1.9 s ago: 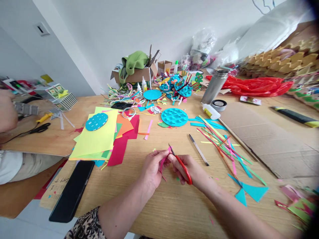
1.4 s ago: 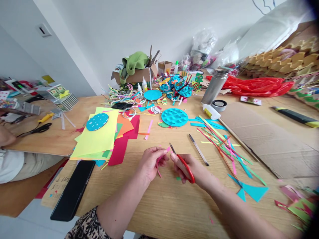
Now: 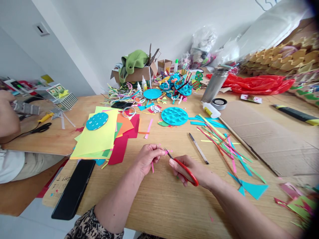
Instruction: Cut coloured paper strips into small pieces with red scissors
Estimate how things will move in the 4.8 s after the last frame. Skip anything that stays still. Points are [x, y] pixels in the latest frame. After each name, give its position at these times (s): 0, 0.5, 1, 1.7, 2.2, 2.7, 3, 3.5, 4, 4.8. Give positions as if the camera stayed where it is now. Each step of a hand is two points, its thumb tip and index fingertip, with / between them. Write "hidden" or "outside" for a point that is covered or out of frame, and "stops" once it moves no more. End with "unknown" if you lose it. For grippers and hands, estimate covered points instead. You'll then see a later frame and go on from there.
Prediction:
red scissors: [183, 169] [183, 168] [183, 168] [182, 168] [182, 167] [181, 159] [182, 162] [182, 155] [174, 164] [167, 161]
pink paper strip: [156, 160] [156, 160] [156, 160] [156, 160] [155, 159] [146, 159] [141, 157] [141, 157] [140, 156] [131, 148]
left hand: [167, 152]/[166, 154] [167, 152]/[166, 154] [167, 152]/[166, 154] [166, 152]/[165, 153] [167, 151]/[166, 153] [158, 144]/[156, 145] [150, 139]/[149, 141] [150, 139]/[148, 141] [148, 138]/[146, 140] [131, 130]/[128, 134]
right hand: [166, 162]/[177, 175] [166, 163]/[176, 175] [167, 163]/[177, 175] [166, 163]/[179, 174] [165, 162]/[179, 175] [175, 156]/[183, 163] [171, 159]/[184, 166] [172, 144]/[178, 162] [172, 163]/[167, 160] [162, 162]/[160, 152]

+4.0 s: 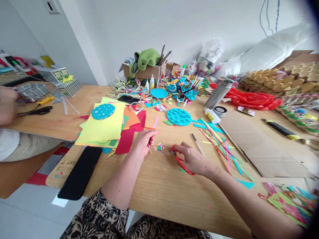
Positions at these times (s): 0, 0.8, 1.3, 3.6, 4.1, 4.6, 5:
red scissors: [179, 158] [173, 155] [165, 166] [153, 156] [154, 151] [155, 146] [197, 138]
pink paper strip: [150, 147] [142, 140] [138, 137] [130, 132] [131, 132] [137, 136] [153, 144]
pile of small coloured paper pieces: [160, 147] [160, 147] [160, 148] [148, 145] stops
left hand: [160, 132]/[157, 134] [144, 123]/[140, 126] [137, 121]/[133, 124] [129, 118]/[126, 120] [129, 118]/[125, 121] [136, 120]/[133, 122] [161, 130]/[159, 130]
right hand: [178, 157]/[173, 154] [170, 155]/[167, 146] [156, 169]/[164, 158] [147, 155]/[151, 139] unknown

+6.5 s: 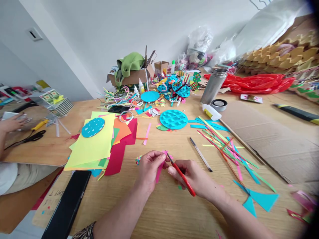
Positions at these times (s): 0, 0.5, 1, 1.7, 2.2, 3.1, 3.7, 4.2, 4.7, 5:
red scissors: [181, 173] [180, 173] [179, 173] [180, 171] [185, 174] [186, 177] [187, 177] [187, 176] [187, 175] [185, 174]
pink paper strip: [160, 168] [159, 167] [159, 167] [158, 166] [156, 162] [158, 163] [158, 163] [158, 164] [157, 164] [156, 164]
right hand: [166, 171]/[178, 179] [165, 171]/[179, 179] [165, 171]/[179, 178] [164, 168]/[179, 177] [167, 173]/[180, 182] [168, 176]/[182, 184] [170, 178]/[184, 184] [170, 178]/[185, 184] [170, 175]/[188, 181] [168, 172]/[184, 181]

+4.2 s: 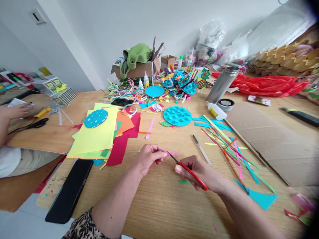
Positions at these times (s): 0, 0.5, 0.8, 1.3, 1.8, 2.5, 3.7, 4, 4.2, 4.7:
red scissors: [189, 171] [189, 170] [188, 169] [185, 169] [182, 169] [182, 169] [182, 167] [183, 167] [185, 168] [186, 171]
right hand: [173, 172]/[187, 178] [172, 169]/[190, 176] [172, 166]/[186, 176] [170, 160]/[176, 176] [168, 162]/[177, 177] [167, 161]/[177, 176] [169, 160]/[179, 173] [169, 158]/[179, 173] [170, 160]/[178, 175] [170, 164]/[177, 178]

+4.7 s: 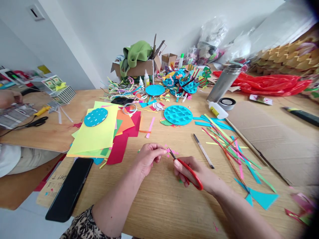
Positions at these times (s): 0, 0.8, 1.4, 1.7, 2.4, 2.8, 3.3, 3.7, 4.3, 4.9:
red scissors: [187, 170] [187, 171] [187, 171] [186, 170] [186, 170] [186, 167] [183, 168] stops
pink paper strip: [165, 152] [165, 153] [165, 153] [165, 153] [165, 153] [162, 153] [163, 161] stops

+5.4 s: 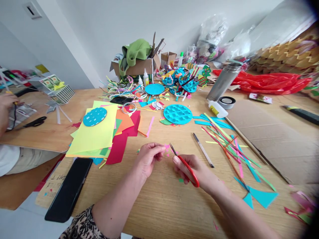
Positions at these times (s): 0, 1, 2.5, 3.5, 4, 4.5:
pink paper strip: [162, 151] [163, 153] [165, 149] [163, 159] stops

